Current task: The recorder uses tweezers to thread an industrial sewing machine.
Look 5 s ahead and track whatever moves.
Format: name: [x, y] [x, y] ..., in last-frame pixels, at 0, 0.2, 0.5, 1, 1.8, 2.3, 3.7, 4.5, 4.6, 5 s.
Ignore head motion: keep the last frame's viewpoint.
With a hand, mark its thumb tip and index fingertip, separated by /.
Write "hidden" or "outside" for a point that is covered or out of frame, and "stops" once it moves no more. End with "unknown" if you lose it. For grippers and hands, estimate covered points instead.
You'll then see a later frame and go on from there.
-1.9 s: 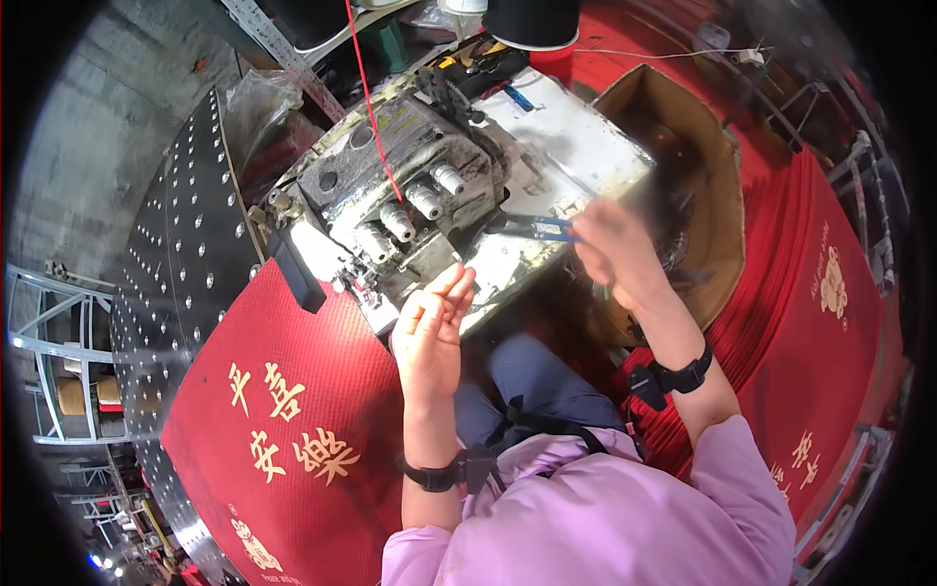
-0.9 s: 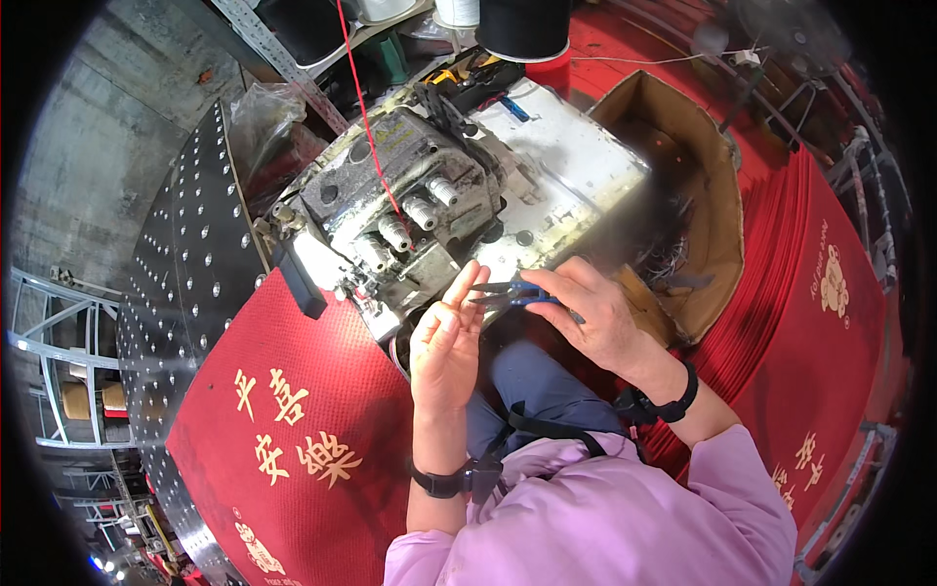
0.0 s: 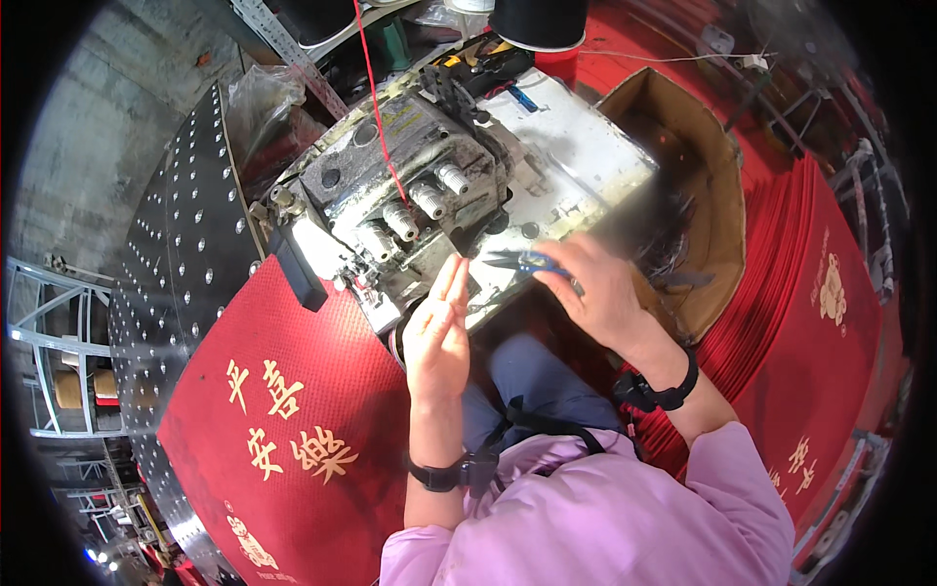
blue-handled thread snips: [527, 262] [528, 229] [504, 201] [495, 186] stops
long metal tweezers: [572, 177] [572, 177] [569, 174] [565, 169] [581, 229] [474, 274] [466, 285] [448, 293] [447, 289] [447, 285]
left hand: [442, 309]/[453, 308] [441, 295]/[441, 280] [466, 297]/[466, 305] [454, 327]/[445, 327] [403, 304]/[411, 292] [381, 301]/[389, 284] [390, 289]/[396, 275] [415, 300]/[400, 269] [411, 320]/[385, 286] [401, 329]/[380, 294]
right hand: [542, 274]/[542, 248] [549, 237]/[544, 219] [521, 200]/[516, 187] [560, 193]/[568, 175] [568, 239]/[565, 234] [475, 291]/[463, 271] [488, 308]/[478, 277] [435, 284]/[420, 276] [428, 279]/[415, 271] [428, 274]/[410, 264]

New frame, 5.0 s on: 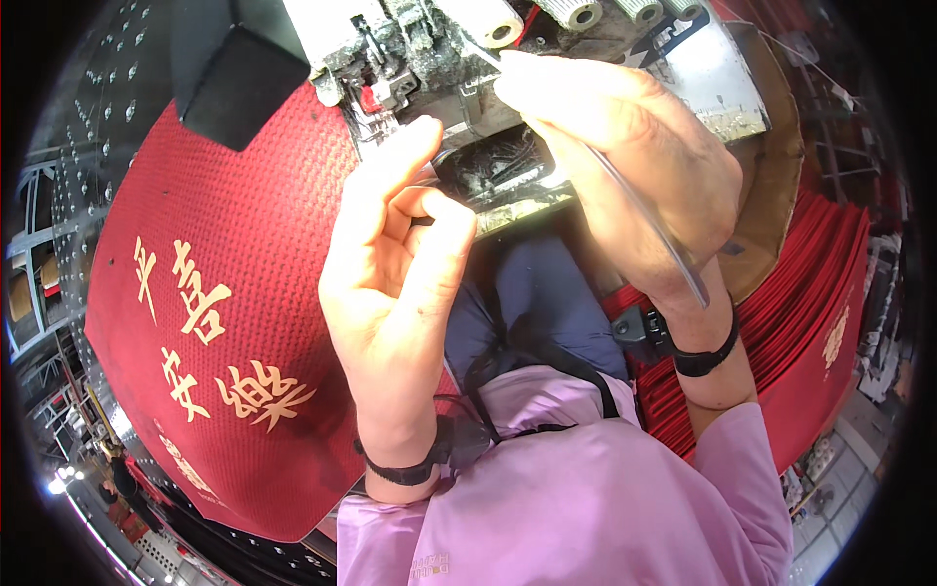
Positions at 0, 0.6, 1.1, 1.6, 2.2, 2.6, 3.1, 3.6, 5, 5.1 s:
long metal tweezers: [600, 158] [595, 153] [587, 150] [580, 149] [558, 151] [550, 159] [538, 162] [564, 177] [608, 143] [598, 144]
left hand: [456, 218]/[417, 130] [466, 217]/[425, 130] [463, 218]/[426, 130] [459, 218]/[421, 137] [457, 220]/[425, 143] [453, 225]/[422, 149] [448, 223]/[419, 153] [406, 167]/[365, 104] [424, 95]/[433, 77] [425, 99]/[431, 78]
right hand: [544, 118]/[534, 84] [543, 116]/[531, 85] [531, 109]/[518, 74] [533, 109]/[513, 78] [519, 112]/[496, 78] [510, 131]/[494, 96] [504, 125]/[472, 93] [523, 175]/[501, 155] [546, 140]/[518, 100] [539, 137]/[514, 101]

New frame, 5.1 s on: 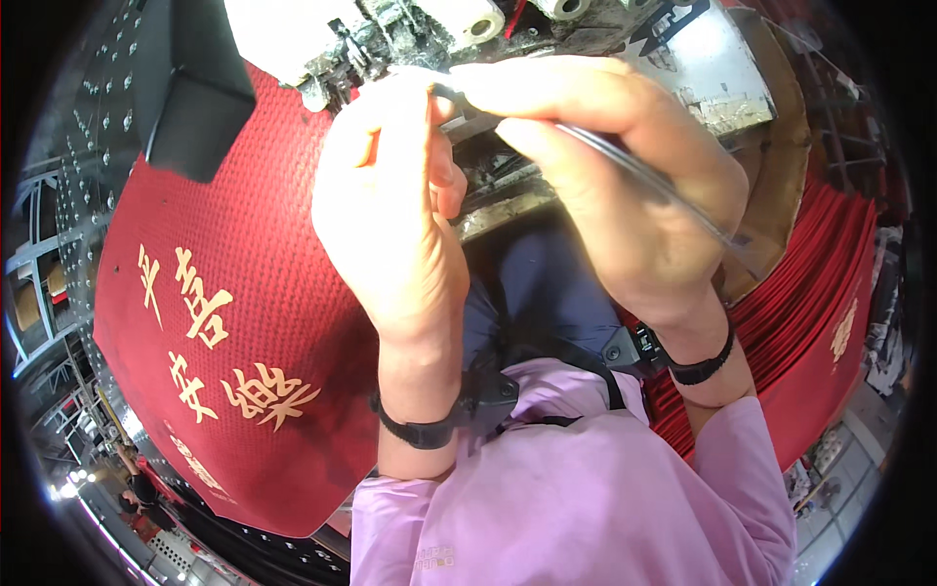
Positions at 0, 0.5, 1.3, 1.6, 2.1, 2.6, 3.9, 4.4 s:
long metal tweezers: [591, 141] [546, 188] [504, 221] [500, 220] [507, 210] [489, 214] [505, 179] [518, 160]
left hand: [412, 99]/[418, 76] [326, 155]/[318, 121] [340, 159]/[327, 128] [340, 158]/[329, 127] [340, 158]/[331, 125] [340, 158]/[328, 126] [344, 157]/[332, 123] [347, 156]/[339, 122]
right hand: [530, 135]/[501, 98] [482, 139]/[441, 107] [444, 158]/[424, 105] [438, 162]/[415, 107] [447, 159]/[429, 111] [450, 160]/[424, 117] [443, 149]/[441, 91] [448, 137]/[440, 87]

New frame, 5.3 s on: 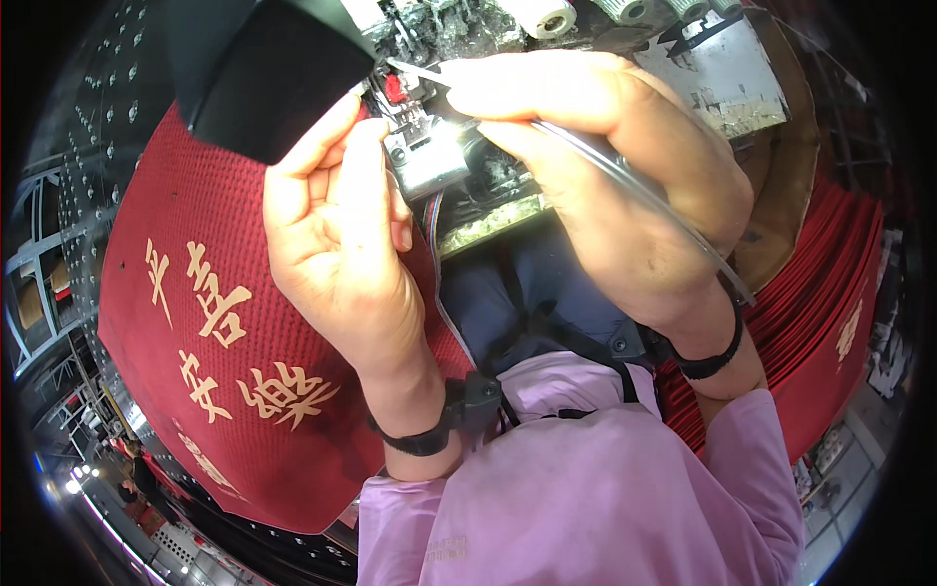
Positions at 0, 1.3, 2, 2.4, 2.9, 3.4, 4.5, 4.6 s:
long metal tweezers: [578, 146] [632, 188] [754, 55] hidden hidden hidden hidden hidden
thin black sewing thread: hidden hidden hidden hidden [509, 169] [492, 165] [481, 201] [481, 202]
left hand: [370, 147]/[346, 99] [403, 114]/[404, 79] [537, 307]/[539, 287] [608, 416]/[608, 390] [614, 457]/[626, 422] [623, 469]/[638, 438] [608, 483]/[630, 452] [609, 485]/[634, 455]
right hand: [515, 133]/[492, 100] [590, 205]/[569, 152] [754, 10]/[741, 5] outside outside outside outside outside

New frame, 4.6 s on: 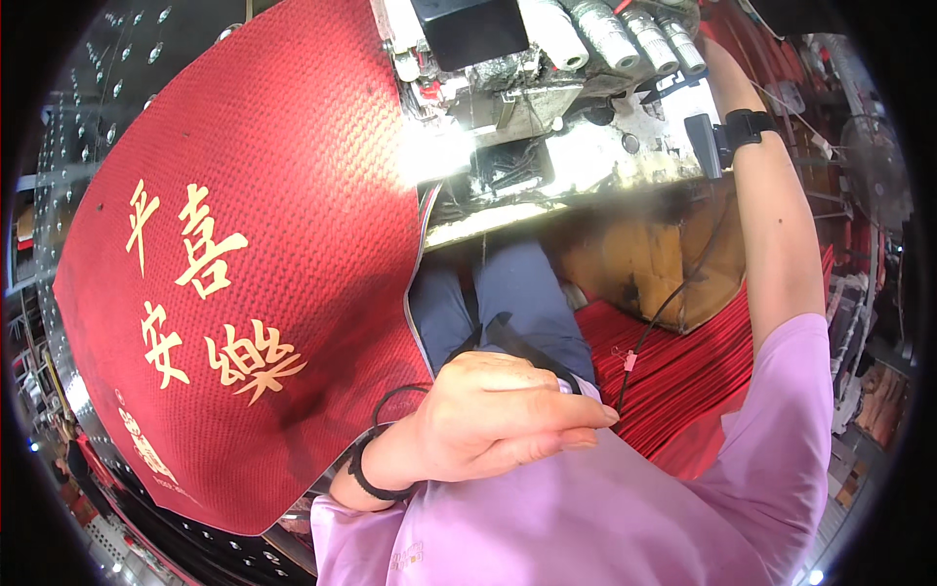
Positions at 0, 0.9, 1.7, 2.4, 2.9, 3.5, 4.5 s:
long metal tweezers: hidden [712, 195] [616, 185] [642, 121] [609, 145] [598, 155] [604, 166]
thin black sewing thread: [485, 188] hidden hidden [515, 109] [506, 117] [494, 128] hidden
left hand: [584, 447]/[607, 412] [342, 131]/[439, 109] [338, 145]/[413, 101] [482, 170]/[504, 112] [482, 171]/[504, 114] [474, 175]/[451, 111] [445, 121]/[433, 78]
right hand: [704, 41]/[696, 46] [717, 192]/[660, 142] [586, 200]/[553, 158] [576, 103]/[566, 70] [545, 104]/[501, 76] [547, 134]/[508, 104] [567, 127]/[517, 111]

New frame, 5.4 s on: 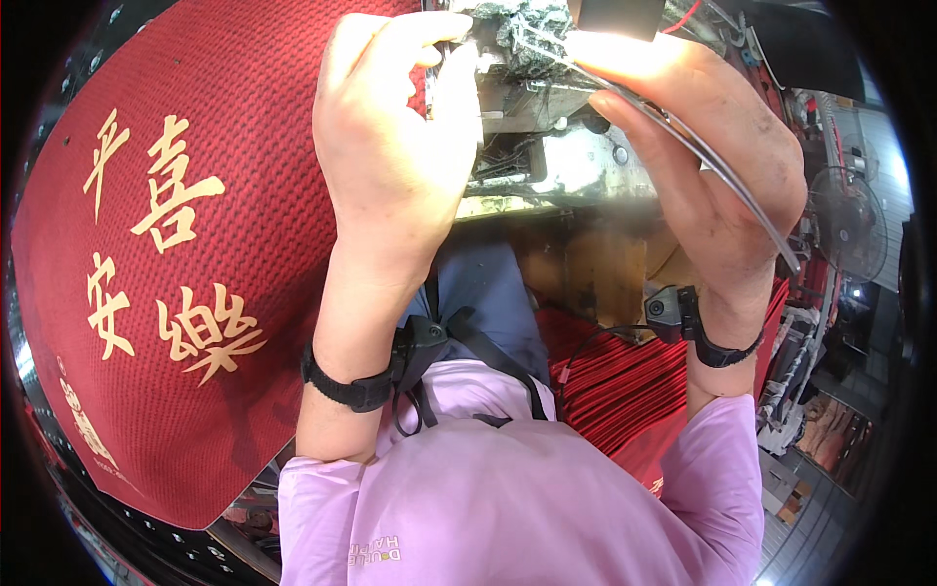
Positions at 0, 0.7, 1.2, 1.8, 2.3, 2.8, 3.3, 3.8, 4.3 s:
long metal tweezers: [674, 129] [684, 151] [624, 268] [694, 161] [666, 89] [648, 79] [638, 87] stops
thin black sewing thread: [548, 95] [488, 184] [453, 239] [497, 150] hidden hidden hidden hidden hidden
left hand: [451, 65]/[460, 22] [498, 97]/[498, 60] [435, 297]/[439, 299] [473, 199]/[483, 193] [479, 106]/[474, 89] [480, 96]/[471, 80] [481, 94]/[473, 74] [491, 95]/[475, 79] [489, 95]/[472, 81]
right hand: [610, 99]/[606, 60] [673, 145]/[647, 128] [569, 289]/[561, 264] [647, 180]/[635, 142] [601, 73]/[605, 46] [576, 72]/[594, 58] [586, 90]/[585, 64] [604, 89]/[602, 62] [588, 82]/[588, 54]

